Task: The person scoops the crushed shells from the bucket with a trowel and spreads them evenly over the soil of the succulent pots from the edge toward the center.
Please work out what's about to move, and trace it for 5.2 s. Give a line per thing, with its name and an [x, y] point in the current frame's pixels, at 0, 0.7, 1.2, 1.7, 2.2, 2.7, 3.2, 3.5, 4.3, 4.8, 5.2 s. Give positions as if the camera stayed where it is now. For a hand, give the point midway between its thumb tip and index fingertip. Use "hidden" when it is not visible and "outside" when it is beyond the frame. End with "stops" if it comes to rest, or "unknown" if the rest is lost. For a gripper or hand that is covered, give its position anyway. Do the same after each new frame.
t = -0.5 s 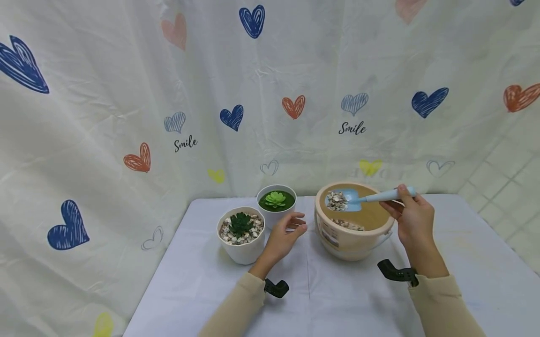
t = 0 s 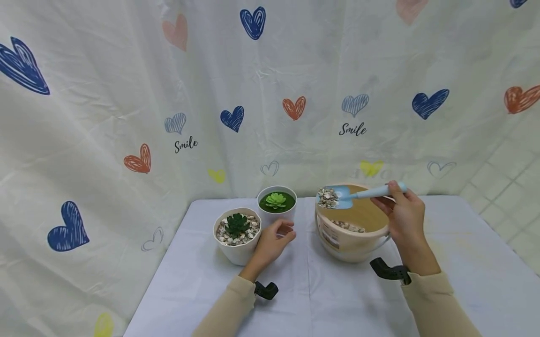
light blue trowel: [356, 196] [339, 188] [326, 185] [321, 187] [321, 189] stops
white pot with light green succulent: [277, 207] [277, 208] [277, 208] [277, 211] [277, 220] stops
white pot with dark green succulent: [238, 235] [224, 235] stops
left hand: [302, 229] [279, 220] [281, 203] [281, 205] [280, 214] stops
right hand: [397, 182] [377, 173] [360, 171] [355, 172] [353, 172] [347, 173] [341, 174] stops

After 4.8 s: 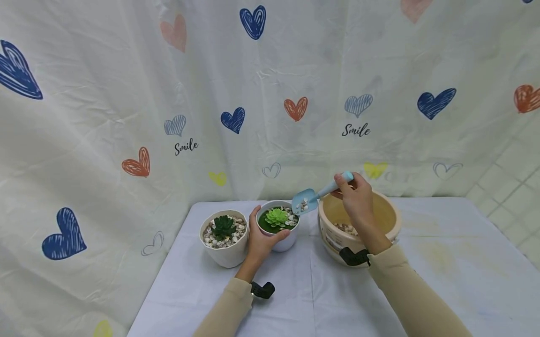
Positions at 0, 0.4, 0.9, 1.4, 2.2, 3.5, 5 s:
light blue trowel: [321, 194] [320, 194] [320, 194] [320, 192] [315, 192] [360, 190] [353, 216]
left hand: [280, 218] [279, 219] [279, 218] [279, 218] [278, 219] [308, 230] [335, 213]
right hand: [343, 175] [343, 176] [343, 176] [343, 174] [335, 177] [396, 173] [362, 199]

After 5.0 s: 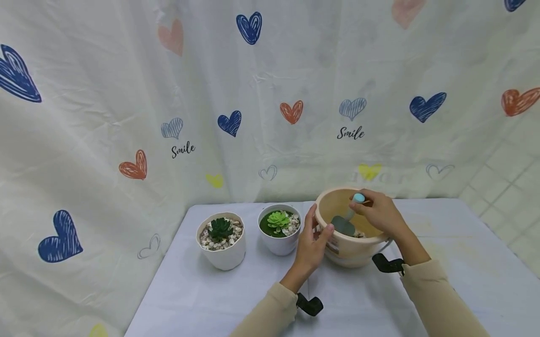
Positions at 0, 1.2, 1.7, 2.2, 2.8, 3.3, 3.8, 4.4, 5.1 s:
light blue trowel: [348, 217] [350, 217] [352, 213] [353, 210] [358, 207] [361, 206] stops
right hand: [357, 200] [362, 198] [372, 190] [377, 189] [387, 186] [394, 186] stops

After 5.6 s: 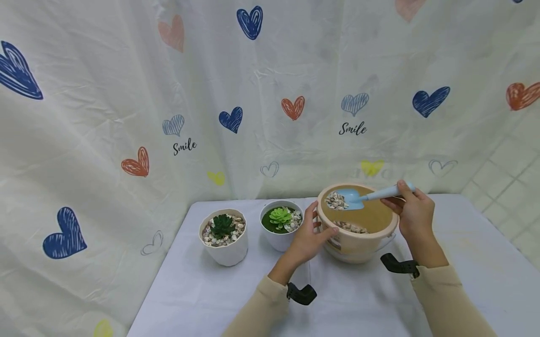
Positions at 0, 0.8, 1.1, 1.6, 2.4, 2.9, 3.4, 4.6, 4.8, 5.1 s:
light blue trowel: [367, 198] [348, 187] [337, 187] [327, 189] [321, 191] stops
left hand: [335, 213] [297, 212] [291, 214] [286, 214] [280, 220] stops
right hand: [406, 181] [383, 171] [369, 170] [358, 173] [348, 173] [343, 174] stops

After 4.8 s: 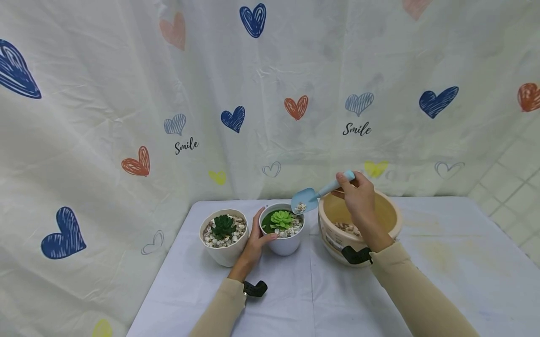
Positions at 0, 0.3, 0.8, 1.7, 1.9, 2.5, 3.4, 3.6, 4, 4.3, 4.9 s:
light blue trowel: [321, 193] [321, 193] [320, 193] [318, 194] [318, 194] [319, 193] [323, 187] [333, 181] [374, 189] [371, 205] [357, 213]
left hand: [278, 220] [277, 220] [282, 222] [278, 220] [278, 221] [281, 222] [277, 219] [283, 218] [316, 236] [333, 233] [336, 212]
right hand: [345, 175] [345, 175] [343, 175] [339, 176] [339, 176] [340, 175] [349, 171] [368, 169] [410, 177] [394, 188] [364, 196]

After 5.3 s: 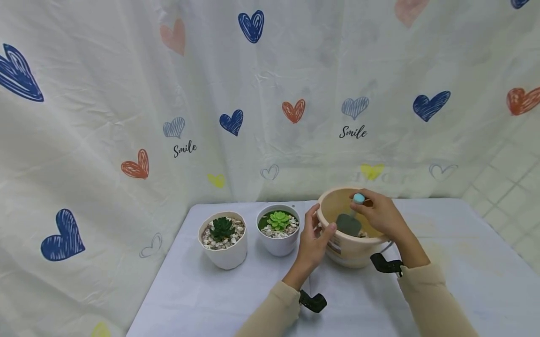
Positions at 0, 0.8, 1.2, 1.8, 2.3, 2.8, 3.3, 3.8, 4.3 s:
light blue trowel: [353, 214] [350, 217] [350, 218] [350, 219] [354, 217] [355, 214] [357, 208] [361, 207] [362, 206]
right hand: [358, 200] [357, 203] [359, 203] [361, 202] [367, 198] [375, 191] [385, 188] [393, 189] [397, 187]

